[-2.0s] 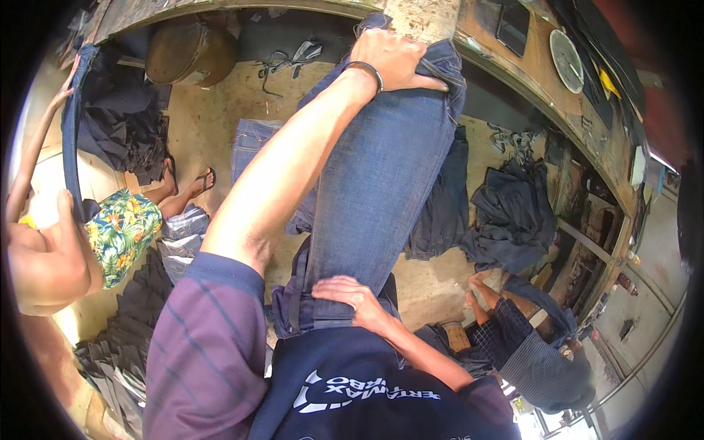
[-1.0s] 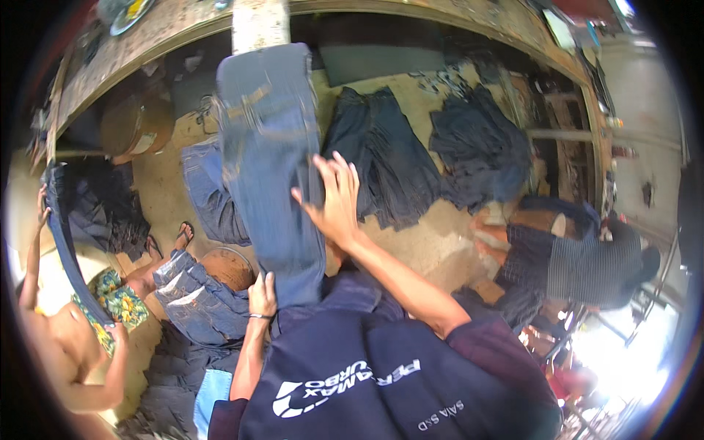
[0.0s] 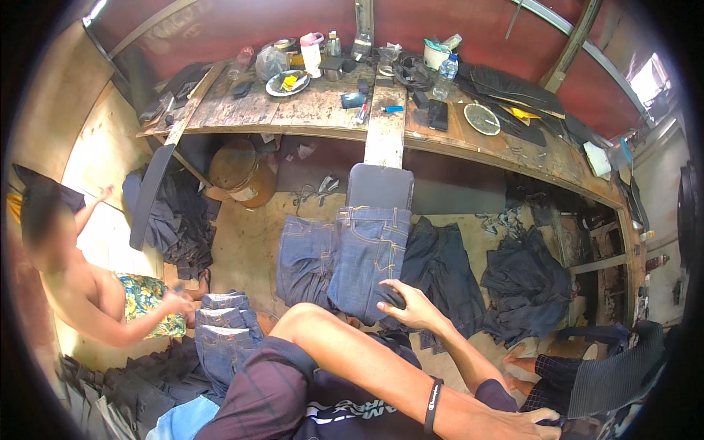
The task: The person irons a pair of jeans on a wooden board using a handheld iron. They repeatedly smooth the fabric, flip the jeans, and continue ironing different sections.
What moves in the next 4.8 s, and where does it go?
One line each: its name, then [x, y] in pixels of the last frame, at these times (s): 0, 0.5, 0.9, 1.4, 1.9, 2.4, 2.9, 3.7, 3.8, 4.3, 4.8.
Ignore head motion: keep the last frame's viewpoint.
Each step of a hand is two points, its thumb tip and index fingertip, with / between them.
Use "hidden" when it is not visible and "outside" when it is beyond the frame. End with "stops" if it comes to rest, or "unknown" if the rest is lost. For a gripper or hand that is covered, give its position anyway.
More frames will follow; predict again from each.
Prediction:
dark handheld block (iron): [393, 298] [410, 279] [381, 302] [412, 294] [417, 243] [342, 209] [409, 203] [389, 216] [372, 235] [273, 263] [291, 212]
blue denim jeans: [368, 262] [378, 240] [368, 255] [369, 258] [371, 262] [373, 249] [376, 235] [370, 215] [375, 211] [383, 229] [386, 225]
left hand: outside [418, 379]/[448, 343] [254, 367]/[294, 361] [392, 386]/[391, 381] [354, 238]/[333, 221] [322, 215]/[317, 218] [321, 262]/[316, 248] [404, 182]/[372, 147] [406, 180]/[378, 148] [404, 175]/[379, 149] [400, 177]/[375, 149]
right hand: [380, 307]/[382, 284] [397, 280]/[407, 260] [367, 306]/[376, 284] [401, 299]/[415, 273] [405, 244]/[426, 226] [342, 225]/[342, 195] [400, 212]/[410, 188] [383, 222]/[380, 197] [370, 237]/[367, 211] [277, 274]/[282, 258] [297, 227]/[286, 190]

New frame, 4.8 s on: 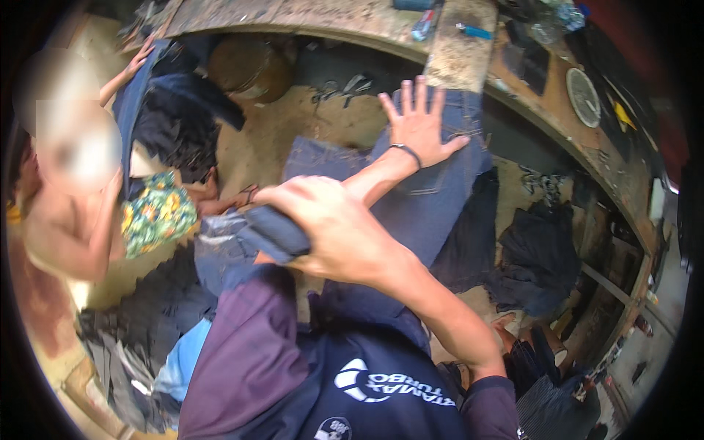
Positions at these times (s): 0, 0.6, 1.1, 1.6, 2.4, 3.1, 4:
dark handheld block (iron): [275, 233] [448, 200] [447, 176] [432, 233] [392, 290] [403, 220] [385, 257]
blue denim jeans: [424, 203] [411, 189] [413, 191] [416, 186] [415, 189] stops
left hand: [461, 138]/[435, 84] [457, 134]/[448, 87] [468, 118]/[438, 98] [471, 113]/[436, 97] [474, 116]/[439, 99] [432, 157]/[454, 128] [438, 148]/[456, 120]
right hand: [287, 251]/[264, 197] [430, 212]/[431, 177] [432, 196]/[435, 161] [417, 240]/[423, 205] [395, 285]/[377, 252] [384, 242]/[388, 203] [381, 252]/[374, 218]

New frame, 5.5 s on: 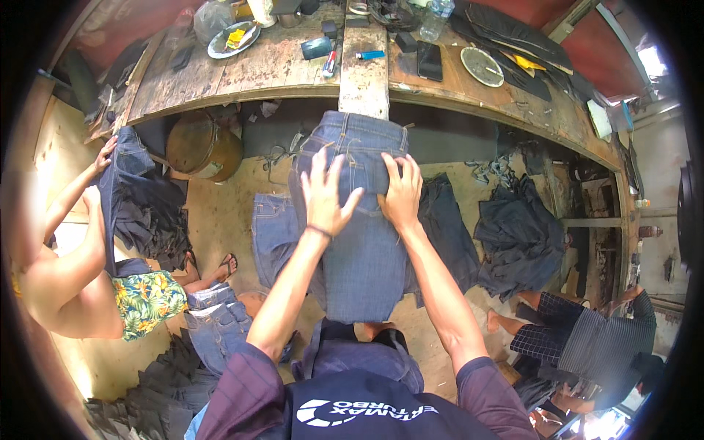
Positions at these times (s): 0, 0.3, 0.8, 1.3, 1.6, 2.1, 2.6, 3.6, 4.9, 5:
dark handheld block (iron): [385, 178] [389, 202] [414, 180] [346, 219] [354, 217] [347, 299] [341, 313] [360, 228] [303, 263] [301, 260]
blue denim jeans: [361, 214] [354, 225] [363, 201] [360, 190] [360, 199] [367, 205] [361, 207] [363, 196] [368, 259] [367, 252]
left hand: [355, 194]/[335, 157] [317, 326]/[309, 316] [387, 167]/[390, 121] [401, 168]/[380, 151] [405, 161]/[379, 149] [402, 162]/[374, 146] [350, 138]/[326, 125] [388, 171]/[377, 122] [305, 288]/[308, 285] [300, 286]/[305, 282]
right hand: [382, 193]/[385, 158] [391, 217]/[396, 179] [405, 190]/[417, 163] [340, 225]/[338, 195] [336, 246]/[331, 219] [353, 285]/[333, 264] [352, 326]/[334, 294] [352, 256]/[347, 226] [321, 263]/[305, 243] [314, 253]/[298, 232]

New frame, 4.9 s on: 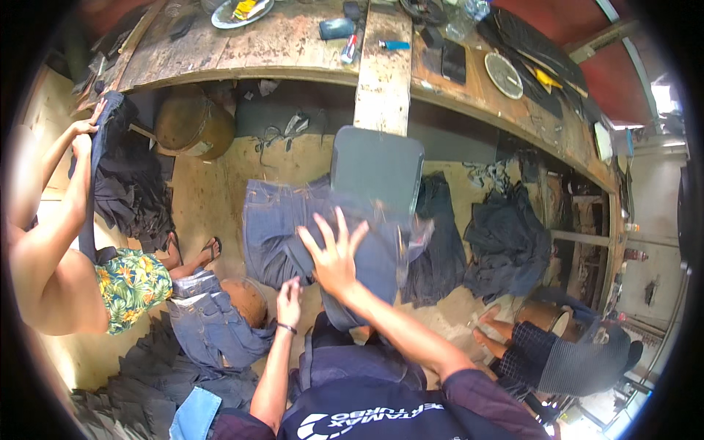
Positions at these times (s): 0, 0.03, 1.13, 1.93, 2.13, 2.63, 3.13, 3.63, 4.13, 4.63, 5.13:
dark handheld block (iron): [303, 255] [301, 253] [403, 213] [393, 214] [398, 215] [408, 204] [400, 188] [348, 282] [358, 301] [374, 215] [371, 276]
blue denim jeans: [368, 253] [367, 246] [364, 218] [359, 231] [360, 235] [362, 233] [367, 200] [376, 194] stops
left hand: [298, 279]/[302, 275] [295, 276]/[299, 272] [312, 206]/[308, 192] [363, 207]/[346, 172] [377, 212]/[375, 204] [362, 184]/[338, 141] [395, 133]/[348, 87] [398, 123]/[349, 104] [396, 118]/[348, 107] stops
right hand: [321, 256]/[306, 235] [314, 245]/[299, 223] [404, 224]/[418, 187] [392, 227]/[412, 196] [395, 224]/[417, 197] [395, 223]/[423, 192] [391, 196]/[395, 165] [358, 273]/[332, 255] [359, 269]/[338, 257] [373, 249]/[352, 229] [370, 265]/[355, 242]

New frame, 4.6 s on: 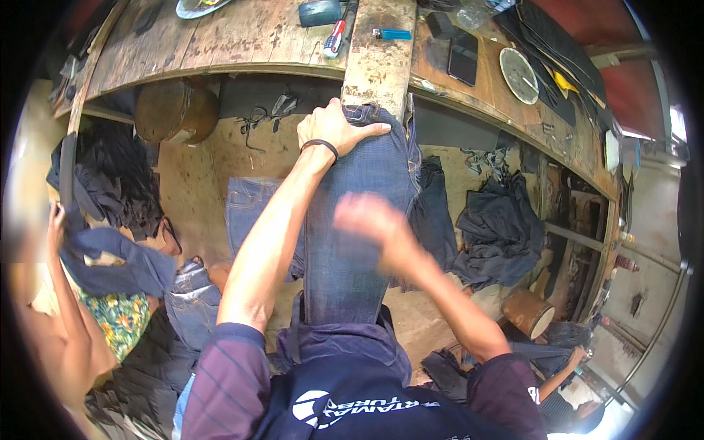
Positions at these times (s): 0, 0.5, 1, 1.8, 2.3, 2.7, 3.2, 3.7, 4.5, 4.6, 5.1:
dark handheld block (iron): [357, 244] [351, 311] [346, 246] [411, 227] [376, 270] [415, 359] [452, 279] [377, 320] [377, 328] [389, 280] [399, 236]
blue denim jeans: [363, 209] [360, 216] [359, 220] [351, 211] [335, 280] [409, 344] [422, 240] [428, 235] stops
blue denim jeans: [251, 211] [251, 211] [251, 211] [251, 211] [251, 211] [251, 211] [251, 211] [264, 224] [321, 300] [337, 274] [345, 222]
left hand: [387, 132]/[334, 114] [386, 130]/[333, 111] [391, 130]/[338, 115] [337, 115]/[302, 110] [312, 299]/[303, 274] [382, 355]/[389, 341] [364, 262]/[355, 242] [286, 223]/[279, 206] [335, 338]/[307, 325] [334, 292]/[307, 276] [390, 177]/[387, 142]
right hand: [355, 279]/[332, 261] [350, 298]/[335, 276] [343, 281]/[319, 256] [392, 237]/[405, 228] [373, 288]/[376, 270] [409, 365]/[427, 353] [445, 273]/[458, 274] [374, 324]/[388, 301] [367, 333]/[374, 311] [378, 290]/[396, 263] [384, 235]/[409, 216]

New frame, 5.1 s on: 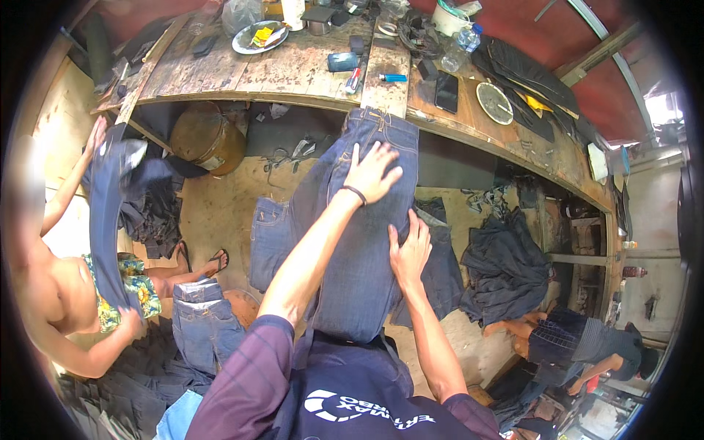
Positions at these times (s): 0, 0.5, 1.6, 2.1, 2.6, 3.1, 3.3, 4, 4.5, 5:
dark handheld block (iron): [404, 231] [404, 267] [401, 214] [355, 269] [346, 275] [352, 321] [366, 209] [380, 237] [379, 236] [367, 320]
blue denim jeans: [357, 231] [363, 234] [369, 235] [370, 206] [363, 190] [365, 193] [362, 196] [371, 184] [374, 183] [371, 192]
left hand: [394, 181]/[391, 155] [298, 288]/[285, 270] [383, 195]/[386, 167] [395, 172]/[382, 146] [400, 168]/[383, 144] [400, 163]/[380, 141] [398, 164]/[377, 142] [396, 163]/[376, 142] [405, 160]/[378, 142] [407, 160]/[380, 141]
right hand: [391, 230]/[411, 214] [389, 260]/[399, 251] [391, 216]/[417, 202] [363, 267]/[355, 236] [351, 271]/[330, 252] [362, 305]/[335, 288] [364, 250]/[348, 230] [370, 262]/[356, 235] [369, 247]/[366, 222] [374, 308]/[344, 290]

